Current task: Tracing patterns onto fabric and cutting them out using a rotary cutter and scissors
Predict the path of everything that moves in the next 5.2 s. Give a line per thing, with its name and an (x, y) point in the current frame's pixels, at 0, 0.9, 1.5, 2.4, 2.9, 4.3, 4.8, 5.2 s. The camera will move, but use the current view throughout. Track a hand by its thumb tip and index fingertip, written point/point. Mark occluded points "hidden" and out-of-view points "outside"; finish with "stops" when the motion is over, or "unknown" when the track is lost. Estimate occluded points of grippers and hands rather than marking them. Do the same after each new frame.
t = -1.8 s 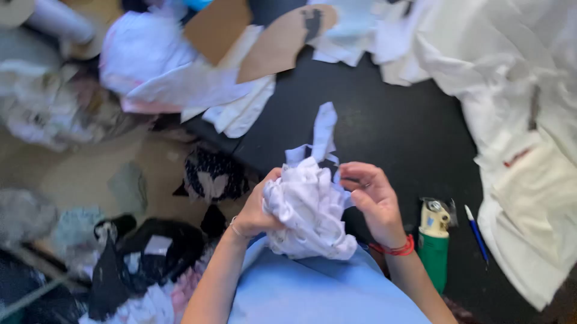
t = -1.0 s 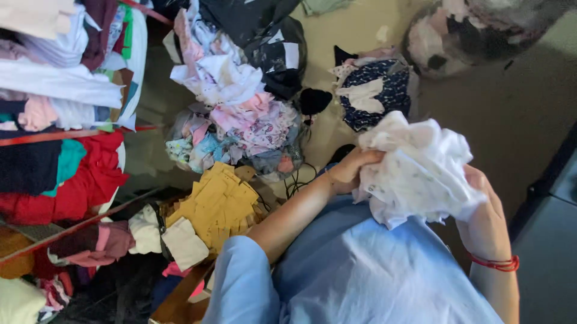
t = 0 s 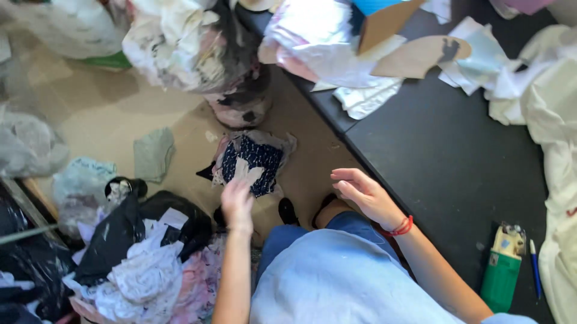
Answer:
curved pale lavender fabric cutout: (347, 65) (341, 59) (358, 34) (393, 46) (364, 69) hidden hidden hidden
left hand: (244, 187)/(233, 178) (370, 107)/(372, 92) (359, 37)/(342, 33) (413, 19)/outside (375, 111)/(372, 75) (253, 178)/(254, 176) (257, 166)/(247, 164) (242, 171)/(240, 175)
right hand: (340, 184)/(332, 172) (497, 192)/(486, 185) (489, 154)/(479, 151) (485, 153)/(477, 148) (474, 160)/(467, 155) unknown

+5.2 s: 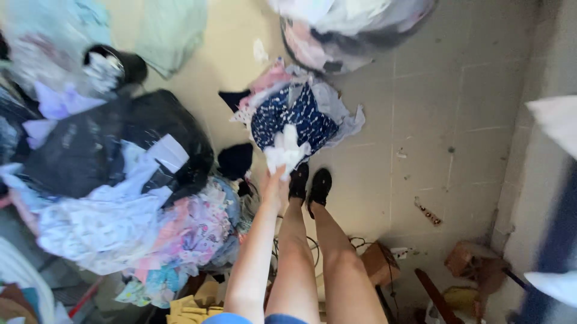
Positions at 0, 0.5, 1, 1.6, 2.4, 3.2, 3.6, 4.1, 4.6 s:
white printed fabric piece: (286, 153) (336, 293) outside outside outside outside outside outside outside
left hand: (286, 165)/(279, 164) outside unknown

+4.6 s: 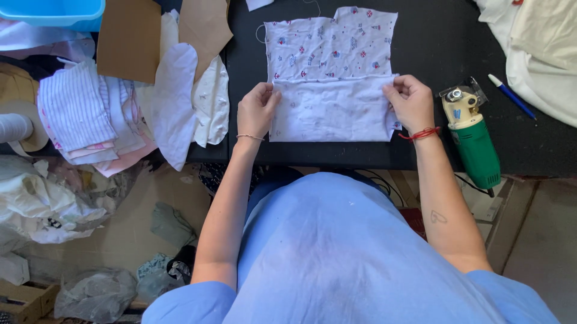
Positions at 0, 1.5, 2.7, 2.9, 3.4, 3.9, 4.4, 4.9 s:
white printed fabric piece: (332, 83) (329, 65) stops
curved cardboard template: (205, 29) (203, 8) (333, 95) (331, 94) (333, 94) (336, 95) (337, 95) (330, 94)
blue pen with white cap: (512, 97) (512, 97) (512, 97) (512, 97) (512, 97) (515, 94) (512, 99) (400, 101)
left hand: (278, 92)/(277, 89) (252, 56)/(233, 36) (250, 83)/(255, 67) (266, 91)/(271, 82) (286, 93)/(279, 74) (350, 134)/(362, 102) (339, 116)/(346, 102) (279, 75)/(280, 67)
right hand: (387, 87)/(390, 83) (385, 89)/(400, 67) (378, 123)/(384, 110) (378, 122)/(383, 109) (386, 122)/(391, 111) (522, 107)/(532, 97) (511, 113)/(519, 110) (385, 126)/(395, 111)

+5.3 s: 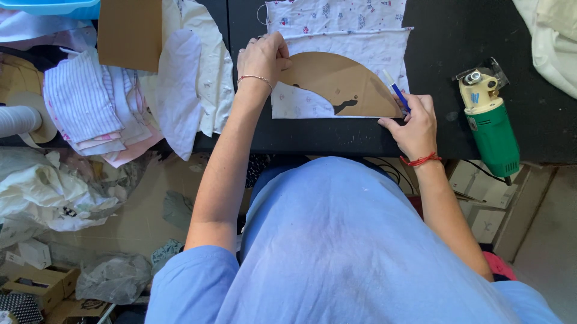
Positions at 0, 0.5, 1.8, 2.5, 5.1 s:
blue pen with white cap: (398, 95) (397, 99) (412, 73) (340, 45) (372, 70)
left hand: (282, 65)/(282, 58) (280, 61)/(279, 55) (349, 105)/(348, 76) (332, 101)/(325, 73) (263, 82)/(262, 85)
right hand: (381, 123)/(396, 94) (389, 116)/(395, 94) (387, 68)/(389, 63) (321, 47)/(321, 41) (356, 89)/(355, 75)

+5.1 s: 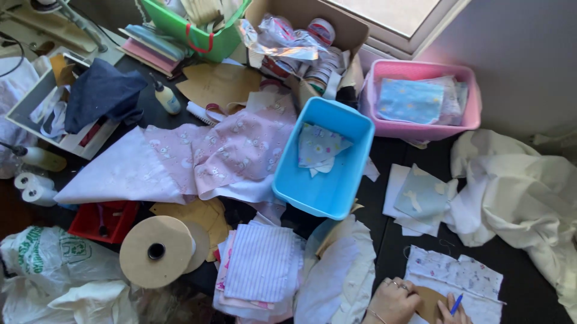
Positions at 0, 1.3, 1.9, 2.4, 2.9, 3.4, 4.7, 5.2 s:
blue pen with white cap: (456, 304) outside outside (476, 299) (468, 295) (509, 321) outside outside
left hand: (418, 300)/(415, 301) (410, 286)/(420, 289) (425, 290)/(435, 292) outside/(446, 310) outside/(442, 309) outside/(444, 309) outside (429, 310)/(430, 293)
right hand: (438, 314)/(439, 301) outside outside (455, 293)/(452, 287) (449, 292)/(445, 286) (487, 310)/(484, 303) outside outside

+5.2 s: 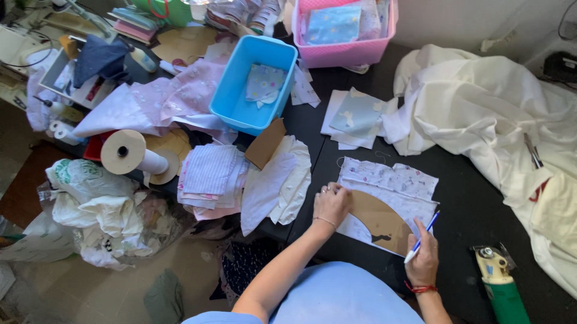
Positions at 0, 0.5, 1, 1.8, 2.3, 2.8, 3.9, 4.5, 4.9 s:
curved cardboard template: (379, 219) (391, 217) (370, 122) hidden hidden hidden hidden hidden hidden
blue pen with white cap: (422, 237) (451, 261) (452, 268) stops
green electric rotary cutter: (501, 290) (501, 290) (502, 277) (456, 310) (452, 291) (447, 275) (419, 214) (397, 194) (381, 186)
left hand: (348, 208)/(347, 193) (352, 196)/(353, 192) (362, 161)/(358, 136) (403, 273)/(416, 255) (403, 272)/(417, 258) (403, 273)/(415, 262) (327, 209)/(332, 203) (321, 210)/(324, 204) (324, 212)/(324, 205)
right hand: (411, 238)/(416, 221) (450, 271)/(461, 267) (484, 288)/(517, 283) (434, 314)/(455, 307) (433, 296)/(451, 288) (431, 282)/(446, 270) (407, 228)/(417, 210) (397, 212)/(398, 189) (384, 204)/(382, 181)

